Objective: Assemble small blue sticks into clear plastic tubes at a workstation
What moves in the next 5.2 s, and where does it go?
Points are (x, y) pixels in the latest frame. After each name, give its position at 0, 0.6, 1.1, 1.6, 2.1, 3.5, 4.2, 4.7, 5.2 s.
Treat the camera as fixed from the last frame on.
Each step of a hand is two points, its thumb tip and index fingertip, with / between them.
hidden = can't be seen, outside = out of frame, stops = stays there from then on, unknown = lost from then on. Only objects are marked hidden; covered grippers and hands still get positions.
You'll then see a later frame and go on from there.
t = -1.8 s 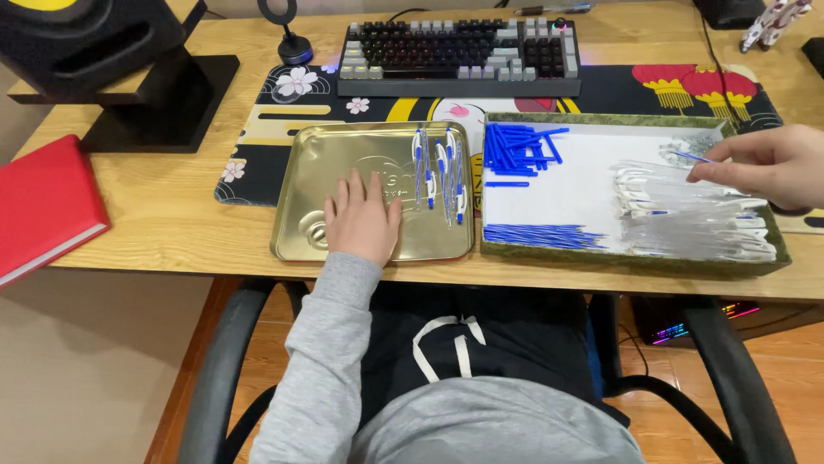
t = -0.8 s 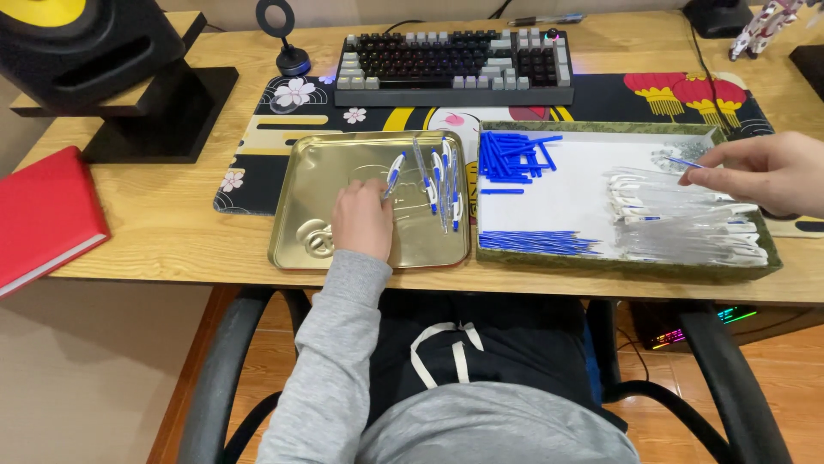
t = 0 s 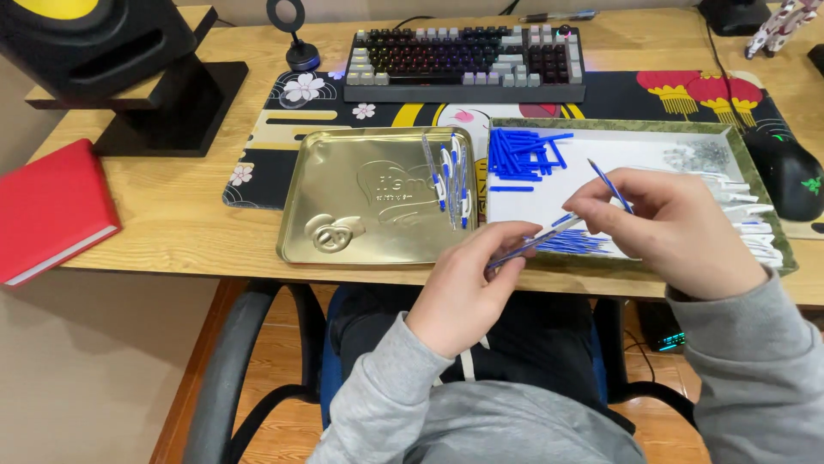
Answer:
thin blue pen refill: (612, 188) (627, 186) (571, 231) (577, 213) (585, 212) (558, 239) (570, 221) (585, 217) (665, 140)
clear pen barrel with white clip: (530, 242) (533, 275) (508, 239) (521, 251) (521, 267) (493, 237) (501, 245) (521, 264) (529, 285)
blue plastic pen plunger: (454, 161) (522, 211) (458, 201) (497, 217) (528, 220) (449, 192) (481, 214) (529, 229) (583, 181)
left hand: (519, 260)/(538, 231) (526, 247)/(533, 233) (483, 223)/(481, 222) (522, 247)/(514, 227) (534, 259)/(524, 251) (483, 223)/(481, 216) (507, 243)/(490, 226) (537, 257)/(526, 250) (540, 276)/(546, 268)
right hand: (575, 203)/(576, 218) (610, 173)/(557, 176) (525, 225)/(506, 225) (551, 213)/(520, 233) (531, 224)/(519, 222) (520, 231)/(497, 224) (539, 216)/(507, 231) (528, 234)/(518, 228) (598, 148)/(581, 160)

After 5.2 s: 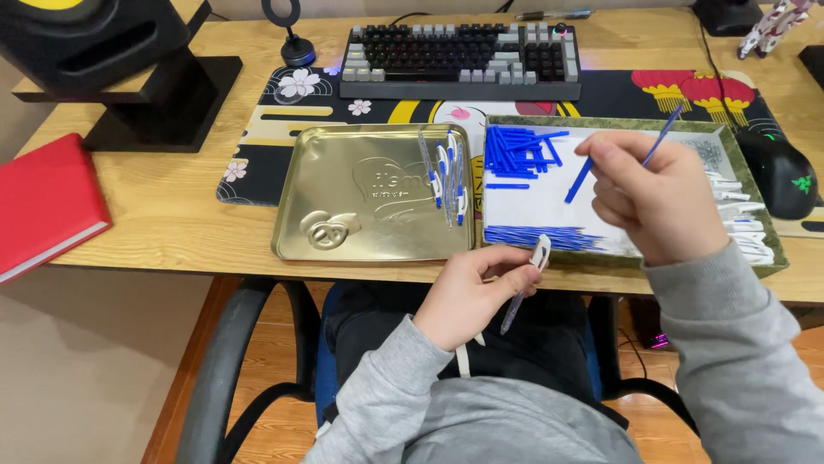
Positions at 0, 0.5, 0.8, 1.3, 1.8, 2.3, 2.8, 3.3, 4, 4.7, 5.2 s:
thin blue pen refill: (661, 138) (530, 129) (518, 134) (525, 134) (535, 229) (576, 173) (749, 76) (637, 137) (739, 124) (724, 123) (760, 135)
clear pen barrel with white clip: (525, 282) (519, 279) (517, 279) (518, 280) (490, 222) (534, 171) (689, 68) (621, 139) (736, 108) (715, 122) (734, 154)
blue plastic pen plunger: (579, 179) (533, 148) (520, 152) (526, 153) hidden hidden hidden hidden hidden hidden hidden
thin blue pen refill: hidden hidden hidden hidden (484, 221) (519, 197) (538, 185) (538, 183) (499, 227) hidden hidden
left hand: (537, 273)/(542, 265) (528, 267)/(532, 251) (527, 268)/(531, 252) (528, 269)/(532, 252) (447, 209)/(445, 194) (492, 235)/(506, 230) (502, 241)/(515, 238) (502, 233)/(513, 230) (505, 221)/(504, 222) (547, 263)/(529, 239) (539, 263)/(533, 236)
right hand: (595, 146)/(578, 158) (536, 144)/(529, 141) (519, 156)/(514, 139) (525, 156)/(523, 134) (514, 239)/(487, 219) (525, 183)/(516, 179) (685, 62)/(657, 74) (564, 156)/(562, 163) (712, 150)/(735, 161) (694, 145)/(737, 159) (735, 157)/(717, 114)

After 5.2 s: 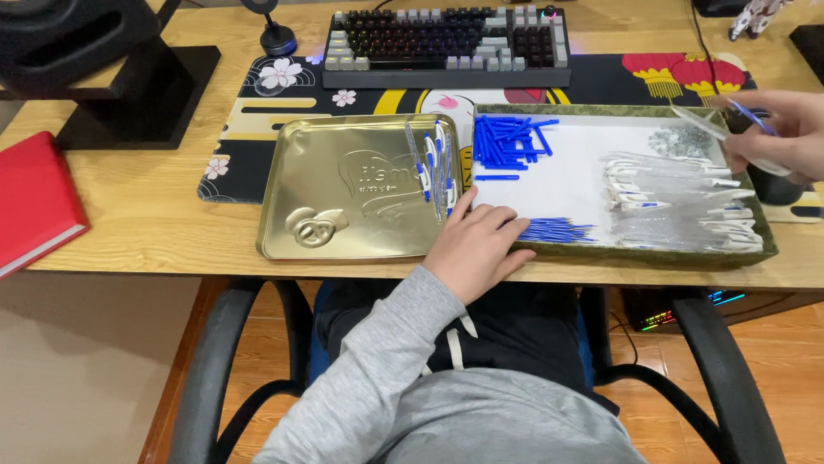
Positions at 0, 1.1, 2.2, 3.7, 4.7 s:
thin blue pen refill: (753, 119) (701, 184) (707, 173) (733, 157) (543, 246)
clear pen barrel with white clip: (727, 139) (674, 214) (676, 230) stops
clear pen barrel with white clip: (418, 161) (418, 161) (418, 161) (350, 165) (461, 227)
blue plastic pen plunger: (427, 196) (427, 196) (427, 196) (313, 191) (413, 193)
left hand: (531, 255)/(524, 228) (491, 229)/(486, 194) (331, 184)/(298, 164) (333, 178)/(332, 178) (447, 201)/(446, 200)
right hand: (727, 142)/(710, 97) (686, 223)/(690, 220) (681, 197)/(691, 206) (792, 81)/(713, 130) (498, 234)/(471, 217)

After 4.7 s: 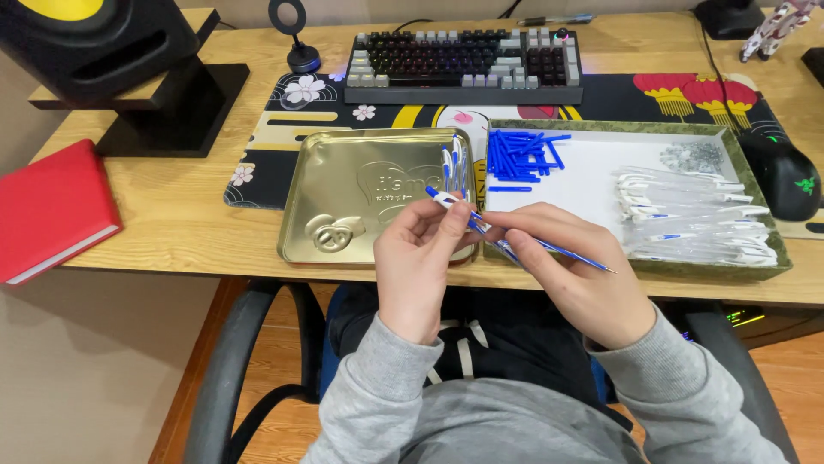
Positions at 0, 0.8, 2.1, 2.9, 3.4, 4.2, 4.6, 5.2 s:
thin blue pen refill: (554, 247) (605, 200) (542, 125) (526, 112) (530, 202) (729, 36) (618, 115) (721, 111)
clear pen barrel with white clip: (476, 224) (505, 248) (515, 278) (509, 260) (477, 215) (650, 43) (594, 135) (718, 115)
blue plastic pen plunger: (433, 193) (486, 203) (549, 151) (528, 142) hidden hidden hidden hidden
thin blue pen refill: hidden hidden hidden hidden (474, 214) (530, 181) (525, 184) (509, 233)
left hand: (463, 205)/(462, 205) (512, 238)/(493, 221) (530, 264)/(528, 253) (520, 259)/(519, 244) (445, 207)/(440, 194) (502, 232)/(510, 232) stops
right hand: (510, 236)/(485, 220) (576, 193)/(534, 229) (552, 148)/(549, 121) (528, 135)/(527, 130) (508, 235)/(498, 218) (666, 1)/(671, 29) (551, 137)/(544, 146) (693, 142)/(744, 155)

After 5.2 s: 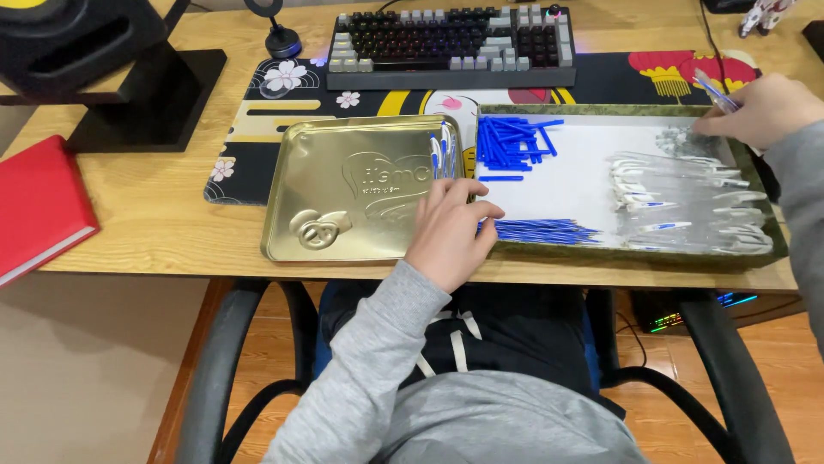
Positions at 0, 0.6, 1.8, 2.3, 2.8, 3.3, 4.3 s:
thin blue pen refill: (718, 90) (737, 103) (671, 150) (710, 132) (791, 135) (765, 146) (787, 143)
clear pen barrel with white clip: (715, 94) (714, 121) (678, 187) hidden hidden hidden hidden
black computer mouse: (772, 162) (772, 162) (772, 162) (772, 162) (772, 162) (749, 147) (781, 138)
left hand: (490, 222)/(500, 219) (557, 247)/(536, 224) (495, 220)/(491, 191) (469, 211)/(465, 181) (347, 197)/(334, 176) (339, 208)/(318, 186) (415, 201)/(401, 169)
right hand: (689, 123)/(741, 136) (711, 132)/(704, 119) (655, 183)/(658, 185) (682, 159)/(677, 161) (782, 134)/(789, 117) (752, 145)/(766, 115) (765, 152)/(793, 116)

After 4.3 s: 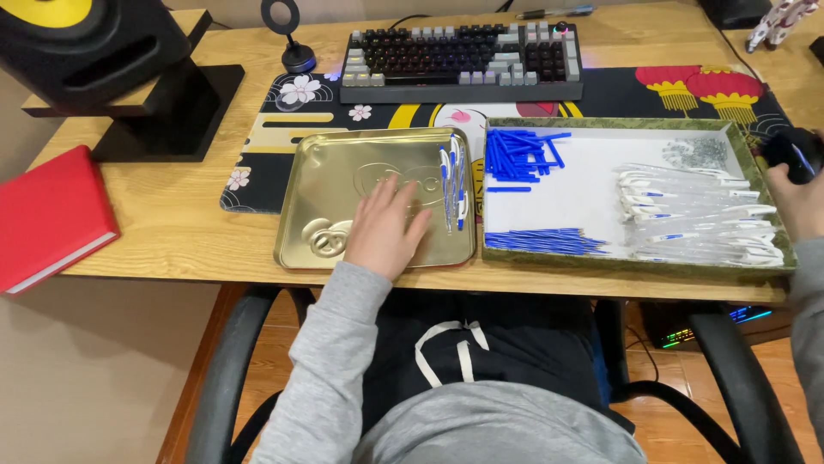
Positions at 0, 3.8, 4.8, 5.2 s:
clear pen barrel with white clip: (447, 184) (447, 184) (424, 168) (392, 157)
black computer mouse: (791, 155) (769, 153) (785, 151) (787, 150)
left hand: (428, 213)/(415, 181) (403, 233)/(416, 225) (412, 177)/(418, 151) (393, 179)/(378, 139)
right hand: (779, 167)/(807, 132) (777, 168)/(770, 155) (770, 160)/(802, 130) (775, 155)/(808, 125)

